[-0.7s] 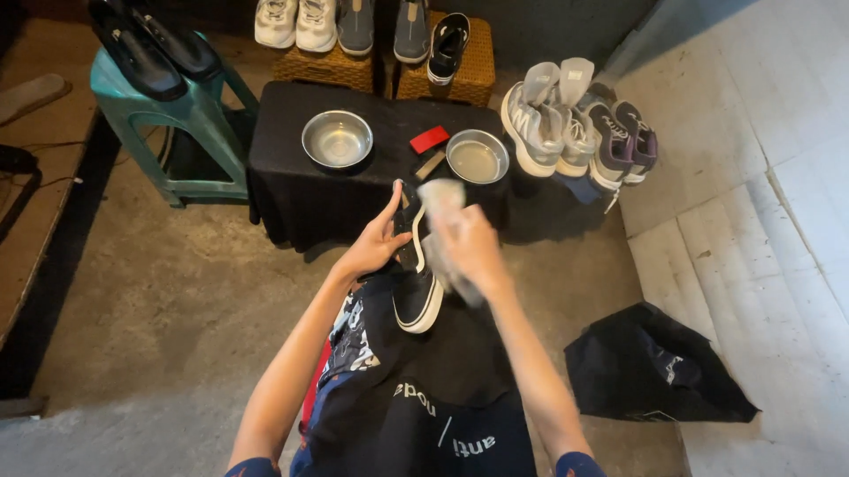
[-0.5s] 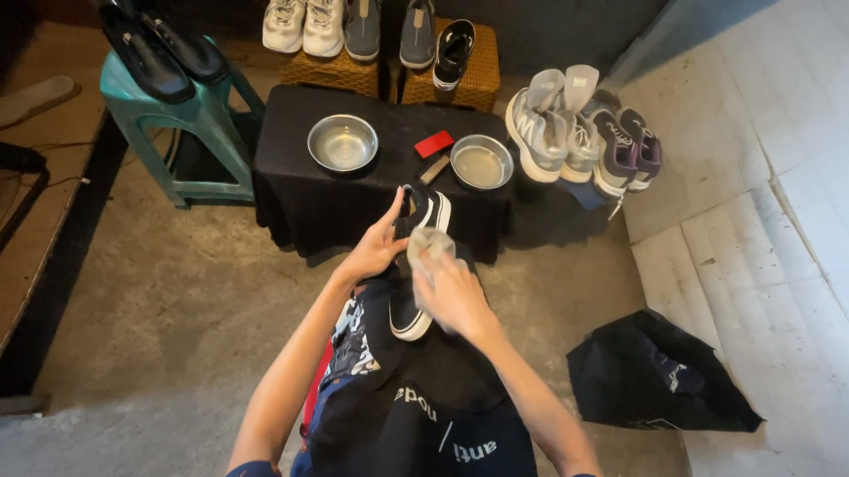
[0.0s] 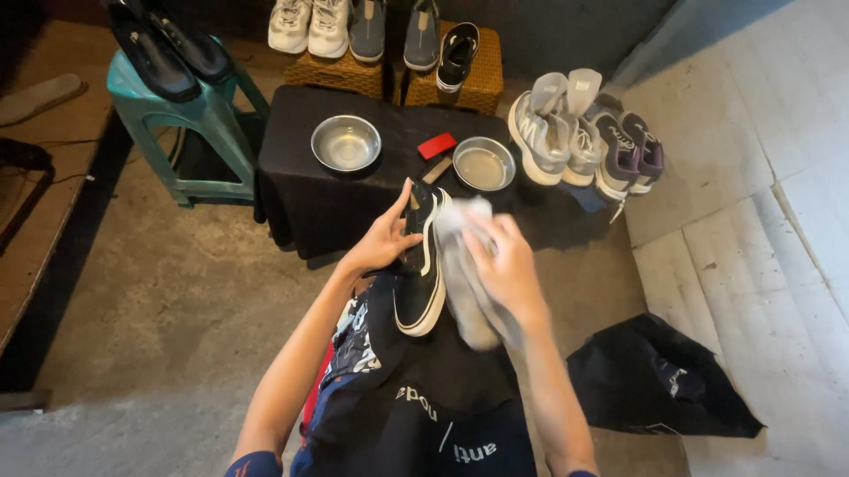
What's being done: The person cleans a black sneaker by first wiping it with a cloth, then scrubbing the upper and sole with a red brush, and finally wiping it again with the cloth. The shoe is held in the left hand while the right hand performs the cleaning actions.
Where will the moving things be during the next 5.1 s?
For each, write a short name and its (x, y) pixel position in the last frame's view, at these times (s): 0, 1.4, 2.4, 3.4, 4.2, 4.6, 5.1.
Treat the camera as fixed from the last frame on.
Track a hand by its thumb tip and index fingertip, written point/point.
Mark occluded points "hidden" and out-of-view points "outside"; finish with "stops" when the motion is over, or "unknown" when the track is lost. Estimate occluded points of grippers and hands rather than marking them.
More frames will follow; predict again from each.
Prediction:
black sneaker with white stripe: (421, 262) (424, 253) (421, 258) (415, 214) (417, 213) (429, 217) (431, 213)
light grey cloth: (464, 265) (437, 302) (491, 344) (448, 230) (440, 226) (486, 281) (447, 238)
left hand: (417, 238)/(405, 178) (408, 216)/(412, 192) (409, 225)/(412, 192) (415, 186)/(420, 152) (416, 190)/(412, 152) (423, 194)/(419, 155) (432, 200)/(424, 161)
right hand: (460, 241)/(470, 233) (420, 330)/(411, 306) (461, 337)/(466, 321) (431, 238)/(446, 212) (418, 237)/(426, 210) (460, 253)/(472, 243) (419, 252)/(423, 227)

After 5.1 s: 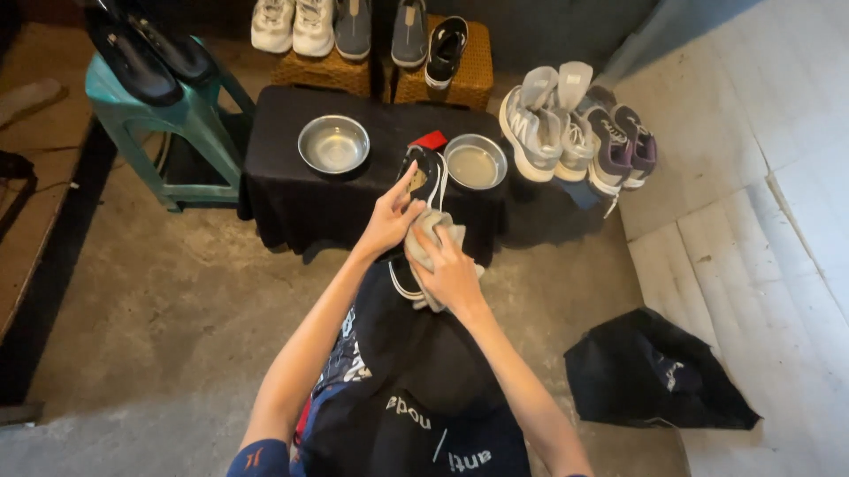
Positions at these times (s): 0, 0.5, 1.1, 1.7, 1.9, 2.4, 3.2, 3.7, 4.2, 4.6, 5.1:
black sneaker with white stripe: (419, 219) (412, 227) (421, 236) (418, 230) (432, 238) (440, 218) (419, 234) (415, 224) (411, 209) (436, 210) (421, 224)
light grey cloth: (434, 245) (431, 244) (458, 179) (463, 348) (452, 359) stops
left hand: (420, 205)/(410, 166) (415, 211)/(423, 164) (421, 220)/(424, 181) (412, 216)/(418, 170) (421, 227)/(429, 185) (426, 261)/(422, 178) (438, 257)/(426, 161) (436, 241)/(434, 162) (433, 213)/(424, 137) (443, 284)/(455, 279) (437, 241)/(417, 146)
right hand: (407, 259)/(411, 233) (414, 203)/(425, 187) (443, 161)/(457, 159) (436, 312)/(440, 289) (470, 249)/(480, 205) (442, 244)/(468, 192) (444, 230)/(465, 159) (445, 195)/(443, 191) (434, 237)/(439, 219) (452, 209)/(433, 209) (420, 275)/(430, 211)

